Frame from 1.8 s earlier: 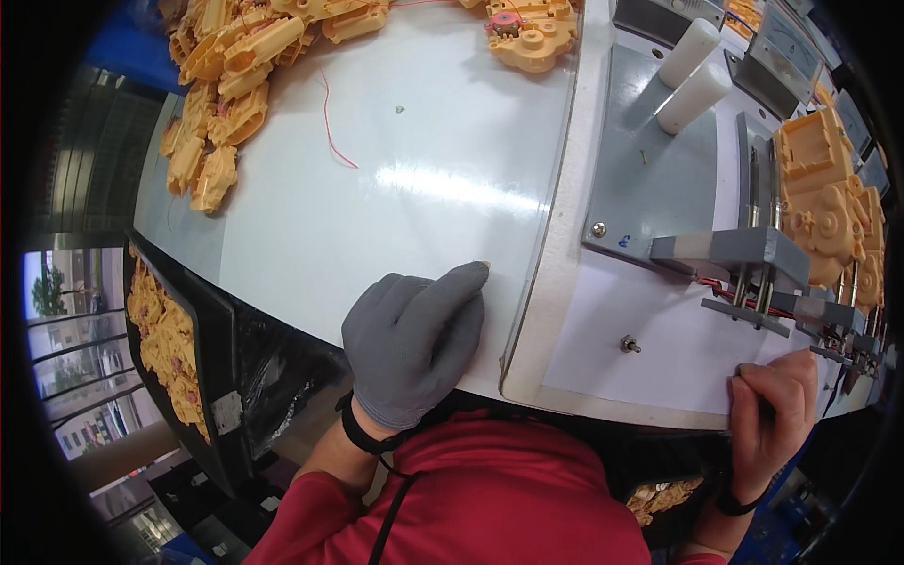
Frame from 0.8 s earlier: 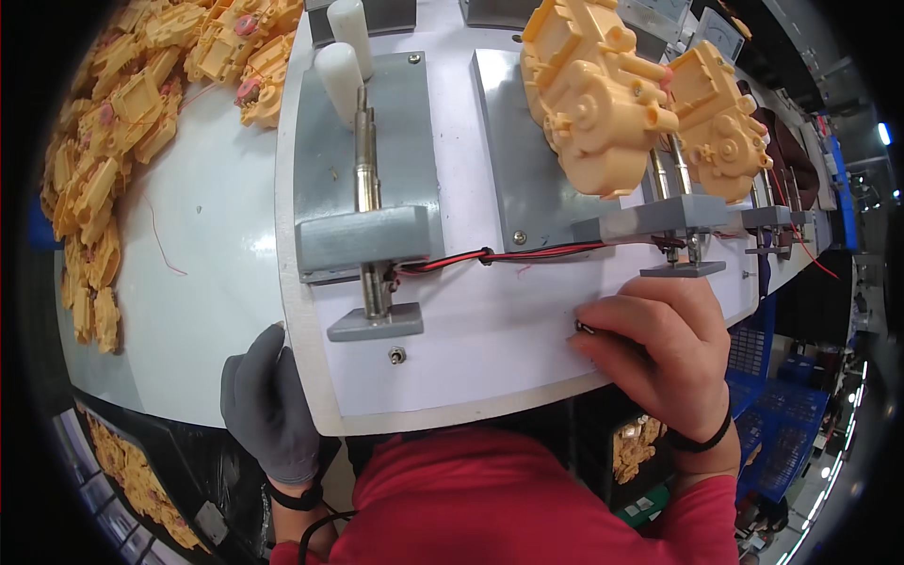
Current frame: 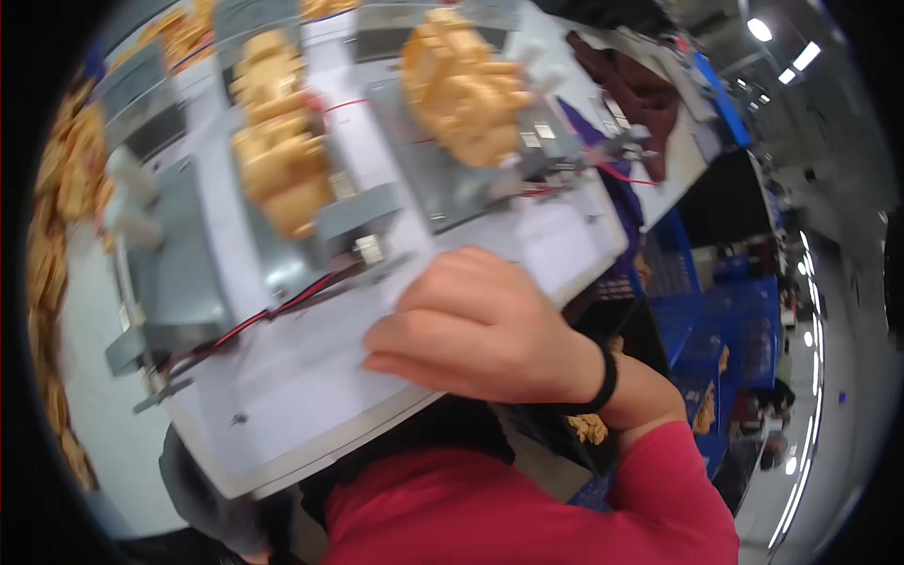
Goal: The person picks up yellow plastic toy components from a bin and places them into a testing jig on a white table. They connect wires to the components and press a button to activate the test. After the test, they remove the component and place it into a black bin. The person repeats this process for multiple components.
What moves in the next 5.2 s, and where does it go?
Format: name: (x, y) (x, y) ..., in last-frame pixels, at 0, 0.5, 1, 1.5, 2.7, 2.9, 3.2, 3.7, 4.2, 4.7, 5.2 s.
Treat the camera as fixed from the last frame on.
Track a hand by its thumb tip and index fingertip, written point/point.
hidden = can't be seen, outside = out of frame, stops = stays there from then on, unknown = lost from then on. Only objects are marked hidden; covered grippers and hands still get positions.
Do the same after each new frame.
left hand: (211, 449)/(176, 418) (209, 453)/(177, 422) (199, 443)/(180, 418) (202, 442)/(183, 417) (199, 439)/(180, 415) (200, 439)/(182, 417) (203, 438)/(183, 415) (203, 438)/(184, 416) (203, 437)/(185, 416) (199, 428)/(183, 413) (195, 428)/(180, 413)
right hand: (380, 365)/(378, 347) (376, 358)/(400, 339) (401, 340)/(393, 332) (407, 334)/(403, 326) (397, 337)/(396, 325) (401, 332)/(396, 323) (405, 328)/(400, 319) (404, 330)/(399, 318) (405, 327)/(395, 317) (402, 320)/(396, 306) (397, 322)/(398, 311)

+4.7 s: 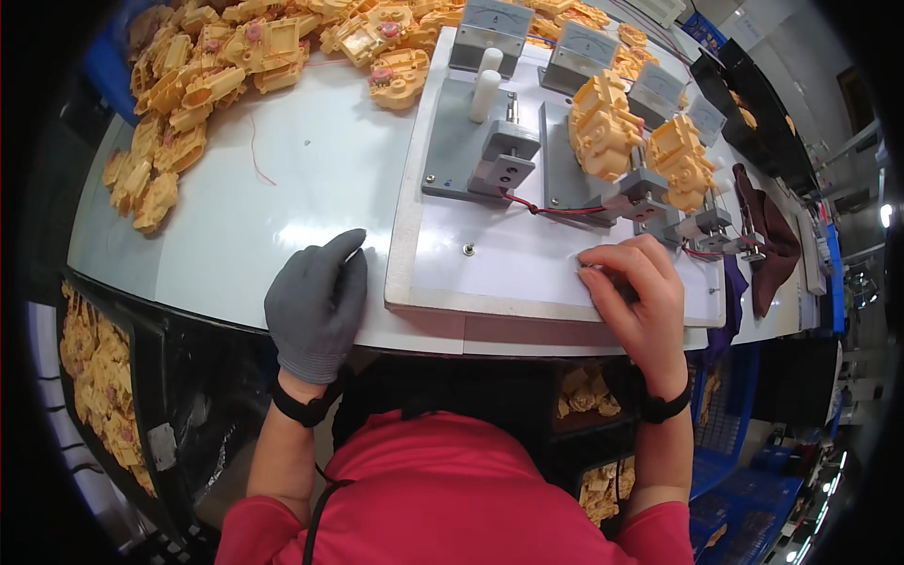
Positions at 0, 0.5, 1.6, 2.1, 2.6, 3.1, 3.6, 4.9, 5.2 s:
right hand: (585, 275)/(591, 260) (582, 273)/(591, 264) (582, 275)/(593, 267) (582, 273)/(593, 264) (585, 271)/(594, 265) (587, 269)/(597, 264) (587, 267)/(597, 262) (609, 236)/(644, 186) (610, 250)/(625, 207)

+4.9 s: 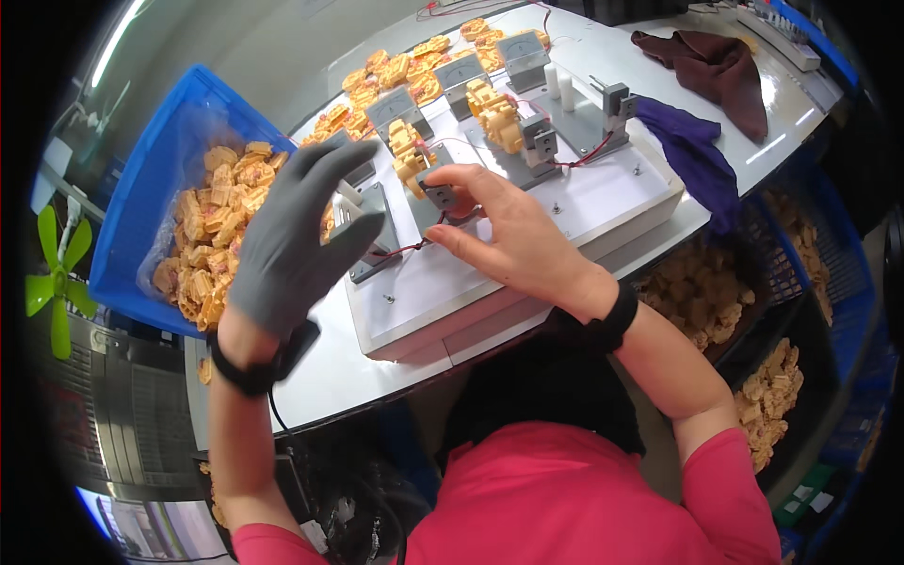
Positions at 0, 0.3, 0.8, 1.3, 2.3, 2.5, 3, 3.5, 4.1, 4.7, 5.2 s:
yellow plastic toy gearbox: (408, 155) (410, 161) (412, 169) (403, 174) (403, 168) (400, 167) (406, 161) (408, 163) (494, 300) (792, 411) hidden
left hand: (361, 222)/(369, 156) (409, 188)/(426, 163) (397, 179)/(418, 165) (390, 179)/(415, 162) (390, 172)/(419, 153) (392, 176)/(419, 153) (378, 165)/(415, 140) (401, 187)/(423, 158) (467, 344)/(511, 292) (361, 375)/(343, 347) (340, 352)/(332, 334)
right hand: (437, 233)/(436, 182) (438, 243)/(438, 205) (438, 251)/(437, 205) (447, 226)/(442, 197) (439, 234)/(425, 208) (442, 224)/(424, 205) (448, 229)/(431, 201) (442, 234)/(431, 209) (520, 250)/(494, 207) (796, 406)/(804, 400) (628, 229)/(625, 207)

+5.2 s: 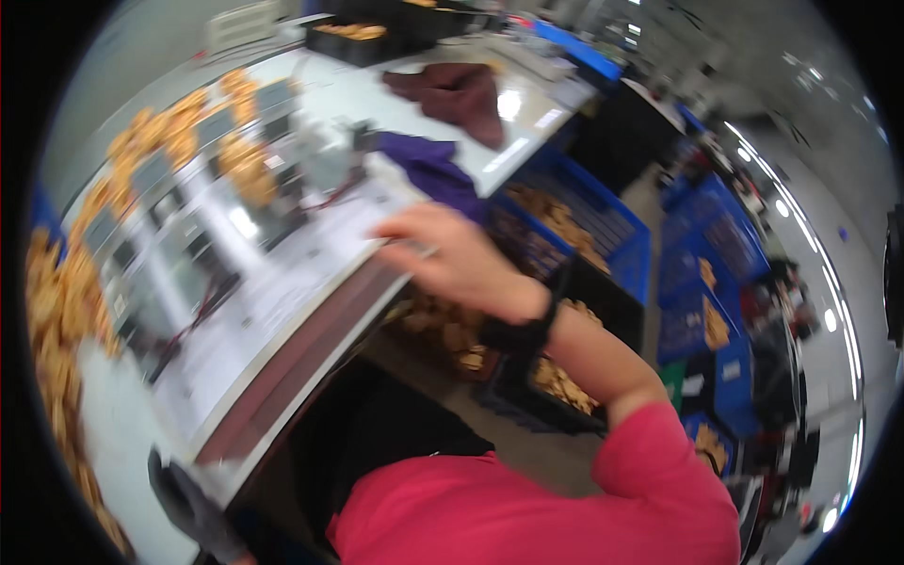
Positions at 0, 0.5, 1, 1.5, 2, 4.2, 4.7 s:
left hand: (170, 466)/(153, 449) (181, 471)/(164, 456) (187, 476)/(168, 462) (208, 457)/(189, 438) (207, 457)/(191, 438) (216, 479)/(188, 464) (199, 470)/(185, 454)
right hand: (396, 254)/(389, 235) (327, 262)/(329, 256) (331, 257)/(334, 250) (400, 239)/(390, 229) (408, 224)/(395, 218) (357, 266)/(347, 252) (355, 263)/(345, 249)

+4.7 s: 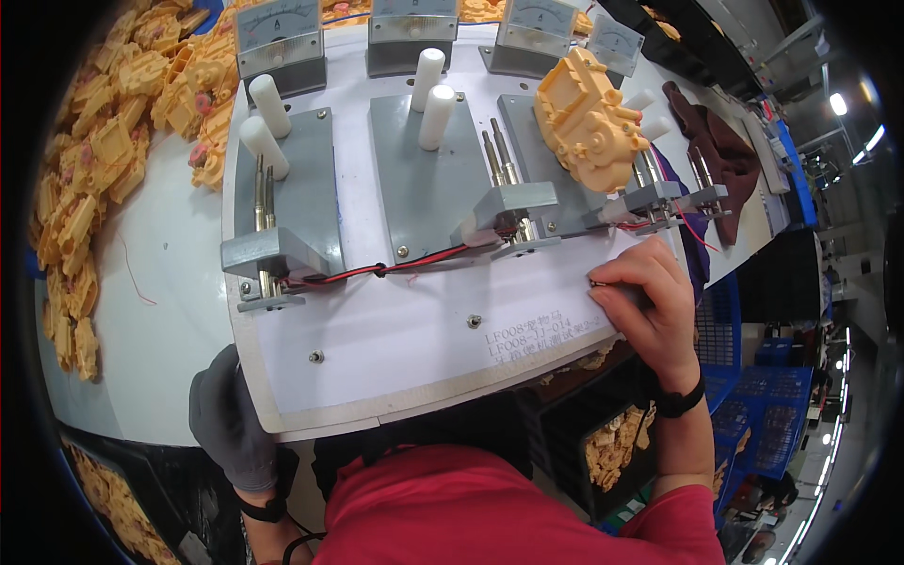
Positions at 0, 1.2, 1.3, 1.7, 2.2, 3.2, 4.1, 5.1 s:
yellow plastic toy gearbox: (590, 121) (590, 121) (590, 121) (590, 121) (548, 115) (53, 357) (53, 322) (53, 322)
yellow plastic toy gearbox: (86, 349) (86, 349) (86, 349) (86, 349) (86, 349) (86, 349) (75, 304) (169, 296)
yellow plastic toy gearbox: hidden hidden hidden hidden hidden hidden (53, 296) (75, 333)
left hand: (241, 376)/(233, 351) (240, 370)/(230, 346) (241, 367)/(231, 342) (329, 377)/(399, 251) (537, 139)/(560, 122) unknown
right hand: (593, 292)/(599, 276) (631, 260)/(661, 226) (634, 257)/(667, 219) (608, 240)/(633, 188) (608, 241)/(634, 205) (621, 188)/(631, 150) (640, 162)/(645, 134) (417, 459)/(394, 452)

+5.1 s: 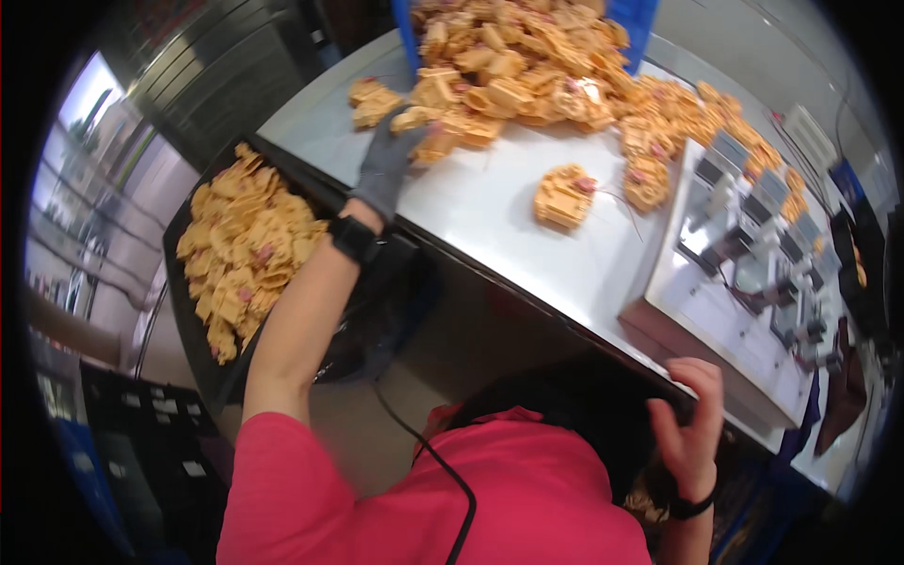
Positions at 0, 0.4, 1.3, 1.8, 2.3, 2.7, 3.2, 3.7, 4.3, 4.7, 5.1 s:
yellow plastic toy gearbox: (420, 123) (469, 182) (574, 196) (596, 185) (642, 154) (670, 141) (691, 141) (730, 183) (726, 191) stops
left hand: (430, 124)/(419, 109) (421, 174)/(450, 165) (540, 171)/(588, 189) (566, 154)/(608, 177) (621, 122)/(650, 162) (658, 104)/(671, 153) (697, 106)/(685, 141) (743, 177)/(733, 146) (755, 182)/(747, 166) (694, 198)/(697, 160) (535, 247)/(543, 193)
right hand: (657, 399)/(679, 369) (604, 417)/(621, 376) (720, 282)/(749, 257) (715, 272)/(739, 245) (710, 275)/(725, 258) (711, 277)/(726, 257) (711, 276)/(725, 256) (710, 275)/(724, 254) (711, 274)/(725, 253) (720, 277)/(739, 259) (691, 298)/(697, 296)

